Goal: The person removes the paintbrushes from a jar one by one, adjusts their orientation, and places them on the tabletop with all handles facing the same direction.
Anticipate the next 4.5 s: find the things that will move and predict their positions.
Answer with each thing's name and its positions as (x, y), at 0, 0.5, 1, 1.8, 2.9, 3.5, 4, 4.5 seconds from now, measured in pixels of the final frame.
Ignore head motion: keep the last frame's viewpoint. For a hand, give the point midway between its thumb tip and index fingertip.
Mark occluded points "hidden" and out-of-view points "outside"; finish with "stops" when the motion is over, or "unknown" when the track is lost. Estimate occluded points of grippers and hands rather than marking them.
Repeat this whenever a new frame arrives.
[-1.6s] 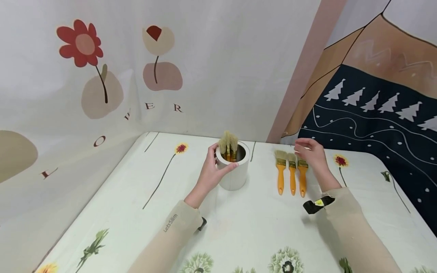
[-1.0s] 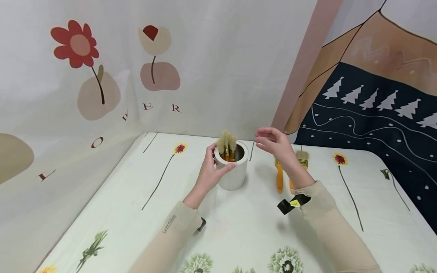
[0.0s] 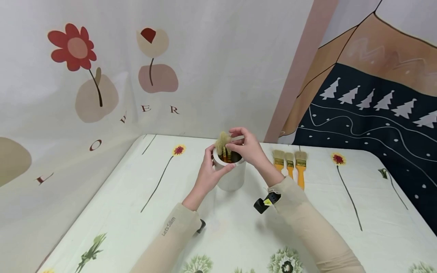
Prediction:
wide paintbrush with orange handle: (229, 152) (228, 152) (227, 154) (232, 153) (231, 150) (246, 130) (268, 128) (296, 134)
right hand: (222, 138) (221, 142) (222, 141) (227, 142) (227, 137) (250, 109) (274, 103) (302, 111)

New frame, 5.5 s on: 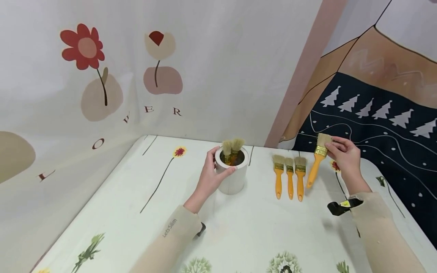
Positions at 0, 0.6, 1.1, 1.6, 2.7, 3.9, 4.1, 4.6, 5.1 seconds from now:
wide paintbrush with orange handle: (318, 160) (322, 169) (322, 173) (319, 176) (318, 177) (331, 179) stops
right hand: (323, 140) (326, 149) (324, 157) (319, 162) (317, 166) (300, 148) (293, 146) (277, 142) (258, 140)

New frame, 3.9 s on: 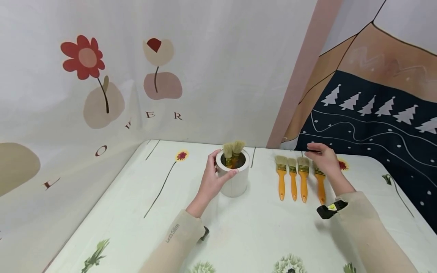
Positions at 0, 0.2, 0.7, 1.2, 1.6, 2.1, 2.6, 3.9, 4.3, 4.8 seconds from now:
medium paintbrush with orange handle: (236, 154) (236, 154) (236, 154) (236, 154) (236, 154) (236, 154) (240, 148) (267, 132) (282, 133) (306, 139)
right hand: (302, 148) (295, 146) (278, 143) (259, 142) (240, 144) (234, 148) (237, 138) (271, 113) (285, 114) (308, 120)

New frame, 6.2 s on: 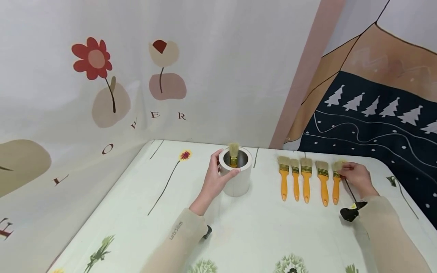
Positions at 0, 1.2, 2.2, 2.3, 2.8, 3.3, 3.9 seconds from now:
narrow paintbrush with orange handle: (234, 157) (234, 157) (234, 157) (233, 157) (237, 152) (259, 136) (317, 137)
right hand: (337, 170) (319, 149) (237, 144) (232, 145) (235, 138) (271, 110) (326, 113)

